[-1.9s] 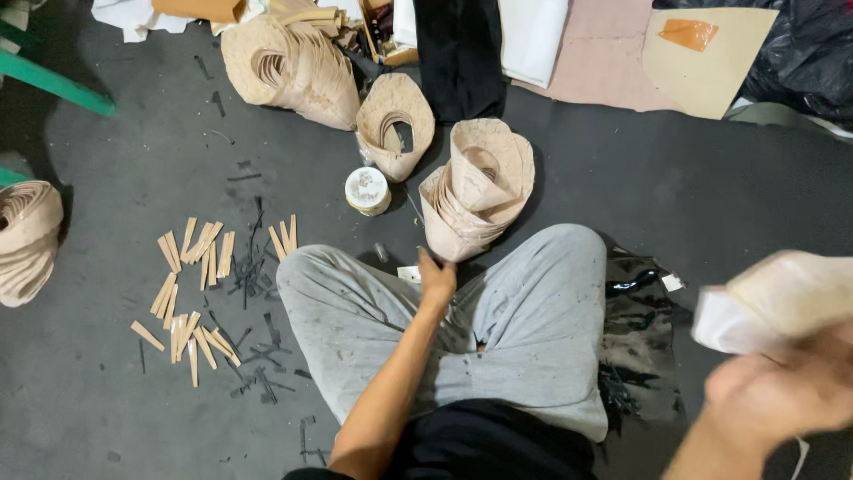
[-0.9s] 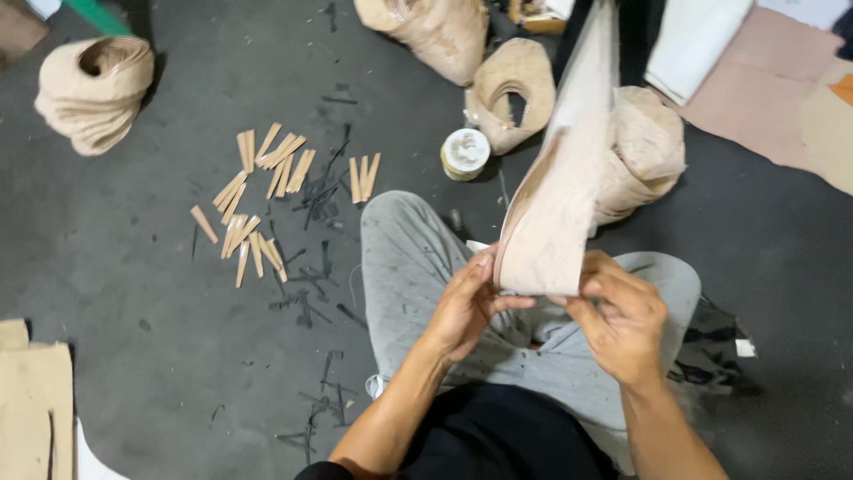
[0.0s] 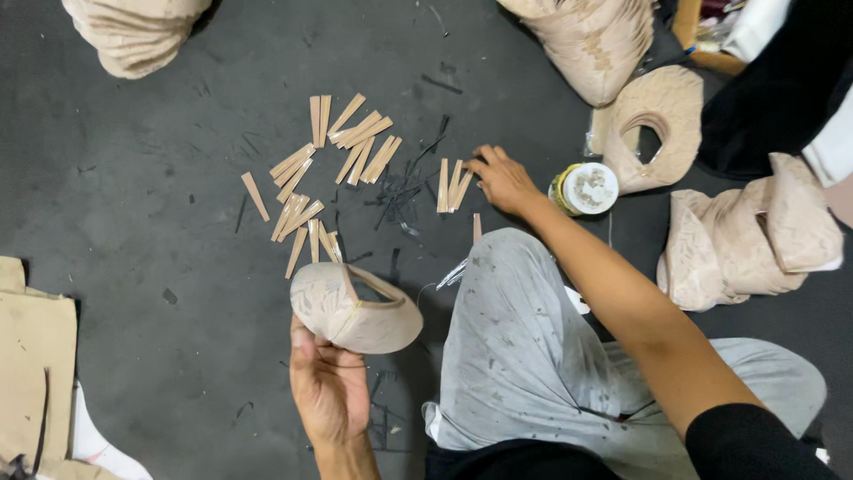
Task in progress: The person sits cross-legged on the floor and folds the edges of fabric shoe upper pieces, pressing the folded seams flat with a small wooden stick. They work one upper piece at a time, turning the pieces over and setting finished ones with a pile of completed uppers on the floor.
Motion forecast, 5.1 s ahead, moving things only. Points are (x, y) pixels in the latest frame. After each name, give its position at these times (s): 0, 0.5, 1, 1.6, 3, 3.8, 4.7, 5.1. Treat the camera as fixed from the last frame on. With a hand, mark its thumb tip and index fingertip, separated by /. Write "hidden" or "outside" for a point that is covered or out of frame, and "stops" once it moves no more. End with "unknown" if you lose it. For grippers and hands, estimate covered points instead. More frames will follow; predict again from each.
beige lace shoe upper: (353, 308) (356, 276) (387, 239) (445, 188) (661, 285) (642, 287) (633, 290) (626, 291)
tapered tan strip: (462, 189) (489, 167) (601, 168) (709, 209) outside outside outside outside
tapered tan strip: (454, 184) (483, 160) (614, 184) (638, 253) (508, 308) stops
left hand: (298, 337)/(308, 289) (331, 306)/(319, 267) (393, 288)/(307, 241) (520, 268)/(462, 168) (676, 303)/(681, 279) (675, 319)/(673, 296) (646, 303)/(649, 292) (628, 294)/(638, 288)
right hand: (474, 184)/(459, 165) (509, 188)/(495, 171) (601, 192)/(593, 178) (645, 204)/(655, 189) (780, 351)/(785, 327) (785, 342)/(781, 314) (764, 324)/(779, 298) (748, 319)/(761, 293)

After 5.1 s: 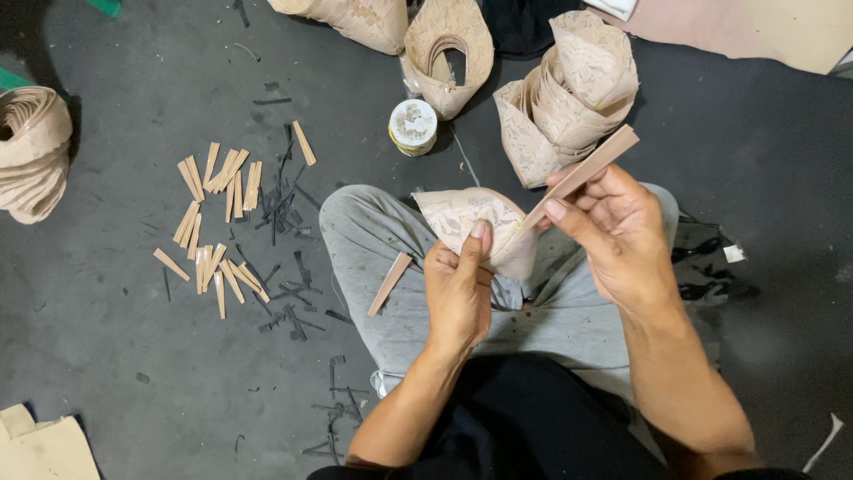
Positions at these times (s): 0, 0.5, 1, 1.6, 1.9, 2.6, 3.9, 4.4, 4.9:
beige lace shoe upper: (477, 227) (478, 227) (475, 229) (476, 233) (470, 234) (462, 229) (451, 216) (453, 199) (681, 105)
tapered tan strip: (581, 176) (580, 179) (572, 183) (568, 190) (562, 196) (563, 201) (496, 213) (484, 200) (553, 195)
left hand: (476, 228)/(488, 219) (477, 230)/(487, 222) (475, 230)/(485, 222) (474, 233)/(485, 226) (504, 245)/(487, 227) (504, 244)/(485, 231) (500, 246)/(487, 225) (481, 232)/(462, 202) (480, 234)/(500, 197)
right hand: (554, 206)/(554, 181) (552, 209)/(554, 183) (541, 215)/(543, 189) (536, 219)/(538, 192) (531, 225)/(533, 198) (535, 221)/(533, 203) (520, 242)/(522, 218) (590, 198)/(616, 173) (623, 213)/(622, 200)

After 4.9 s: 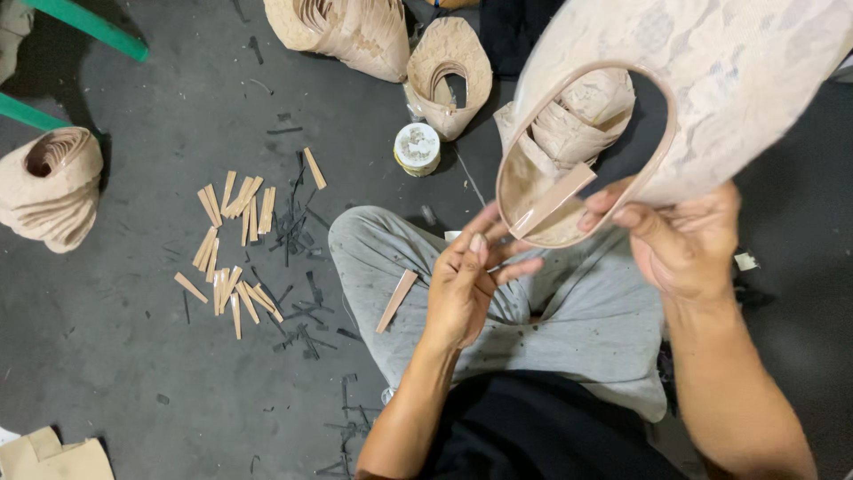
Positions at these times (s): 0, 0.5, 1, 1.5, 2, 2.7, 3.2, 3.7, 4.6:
beige lace shoe upper: (673, 107) (532, 243) (585, 366) (593, 378) (596, 375) (593, 389) (580, 402) (592, 401) (587, 399)
tapered tan strip: (552, 201) (551, 233) (549, 268) (551, 289) (544, 266) (541, 264) (537, 269) hidden hidden
left hand: (482, 243)/(501, 206) (499, 269)/(497, 246) (515, 281)/(518, 267) (519, 287)/(525, 270) (519, 281)/(524, 265) (523, 283)/(533, 264) (521, 285)/(533, 272) (530, 293)/(534, 280) (526, 286)/(531, 278)
right hand: (623, 216)/(621, 203) (645, 227)/(582, 228) (562, 276)/(564, 241) (578, 309)/(585, 296) (565, 267)/(570, 251) (548, 265)/(552, 246) (547, 272)/(550, 251) (552, 288)/(558, 272) (541, 292)/(541, 274)

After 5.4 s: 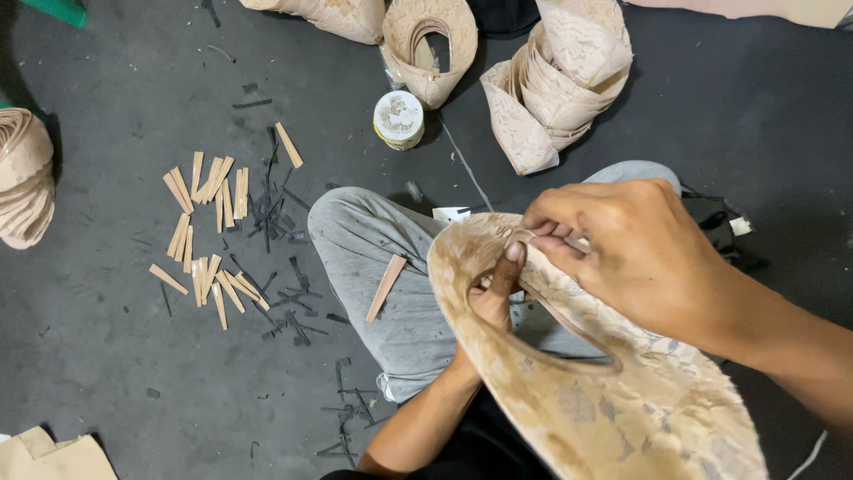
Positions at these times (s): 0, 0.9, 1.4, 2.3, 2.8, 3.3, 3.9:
beige lace shoe upper: (586, 363) (569, 369) (582, 360) (557, 325) (571, 284) (560, 289) (498, 234)
left hand: (515, 249)/(517, 237) (505, 252)/(523, 246) (509, 246)/(520, 234) (501, 237)/(510, 233) (491, 238)/(495, 233) (494, 242)/(498, 239) (454, 208)/(448, 195)
right hand: (531, 245)/(530, 219) (519, 250)/(504, 170) (533, 223)/(494, 161) (523, 210)/(500, 153) (513, 221)/(485, 160) (520, 213)/(487, 159) (566, 173)/(564, 91)

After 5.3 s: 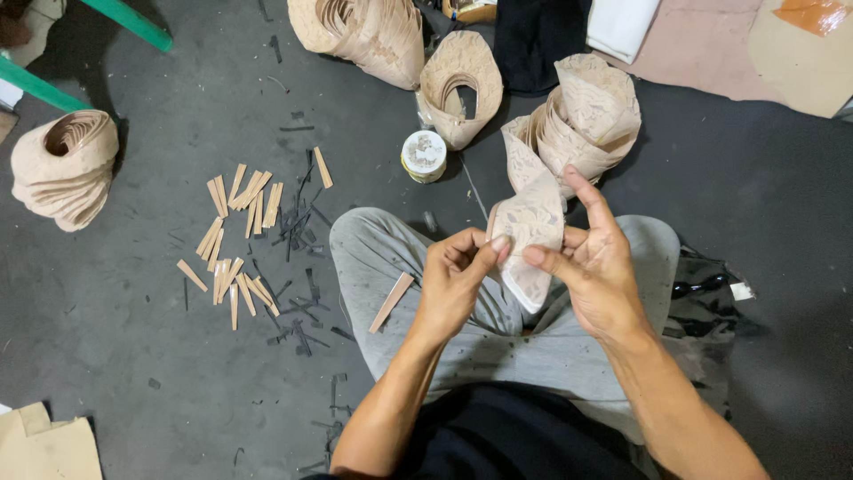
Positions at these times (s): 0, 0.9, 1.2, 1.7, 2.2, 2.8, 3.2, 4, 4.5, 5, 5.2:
beige lace shoe upper: (528, 240) (604, 152) outside (480, 81) (464, 78) stops
beige lace shoe upper: (597, 99) (597, 99) (597, 99) (597, 99) (610, 89) (430, 115) (341, 292) (520, 254) (494, 220) (482, 220) (491, 222)
tapered tan strip: (392, 301) (392, 301) (392, 301) (392, 301) (392, 301) (392, 301) (401, 286) (613, 194) (640, 216) (643, 220) (647, 192)
left hand: (501, 242)/(504, 260) (394, 220)/(392, 203) (385, 215)/(384, 205) (385, 211)/(388, 208) (372, 200)/(373, 197) (449, 216)/(465, 207) (318, 292)/(316, 283) (405, 283)/(434, 227) (468, 238)/(483, 227) (481, 232)/(481, 214) (490, 235)/(492, 217)
right hand: (529, 253)/(563, 171) (628, 180)/(637, 162) (569, 19)/(569, 10) (476, 154)/(474, 132) (602, 105)/(651, 41) (517, 201)/(513, 189) (420, 274)/(403, 262) (631, 216)/(636, 212) (641, 238)/(647, 218) (642, 234)/(646, 220) (656, 199)/(639, 190)

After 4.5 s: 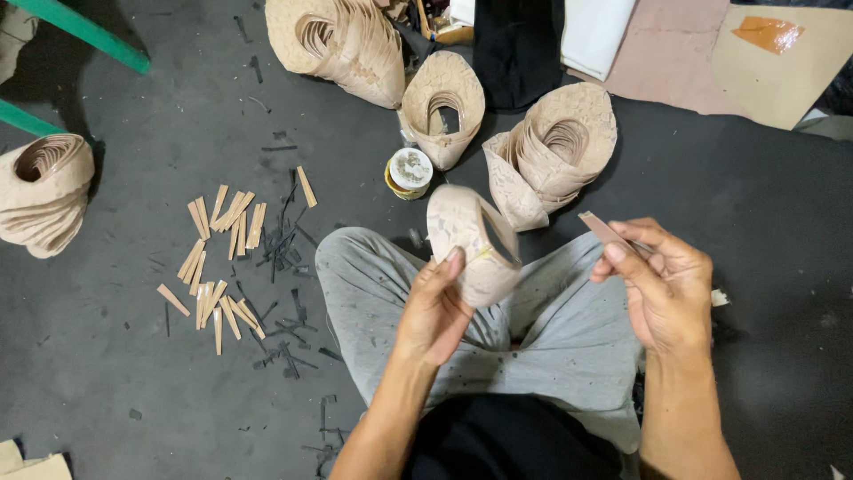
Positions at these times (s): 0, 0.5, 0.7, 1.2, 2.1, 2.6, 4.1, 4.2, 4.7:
beige lace shoe upper: (473, 247) (460, 247) (468, 249) (471, 251) (468, 258) (467, 259) (458, 267) (456, 267) (462, 259)
tapered tan strip: (610, 236) (610, 241) (610, 216) (563, 192) (534, 188) (532, 192) (527, 208) (525, 210) (531, 214)
left hand: (451, 257)/(465, 246) (463, 252)/(462, 234) (472, 255)/(473, 237) (487, 259)/(480, 239) (493, 260)/(491, 247) (494, 262)/(492, 248) (503, 263)/(489, 248) stops
right hand: (614, 254)/(618, 235) (614, 251)/(616, 239) (624, 219)/(608, 212) (546, 214)/(542, 189) (527, 216)/(528, 190) (524, 221)/(523, 193) (517, 231)/(517, 209) stops

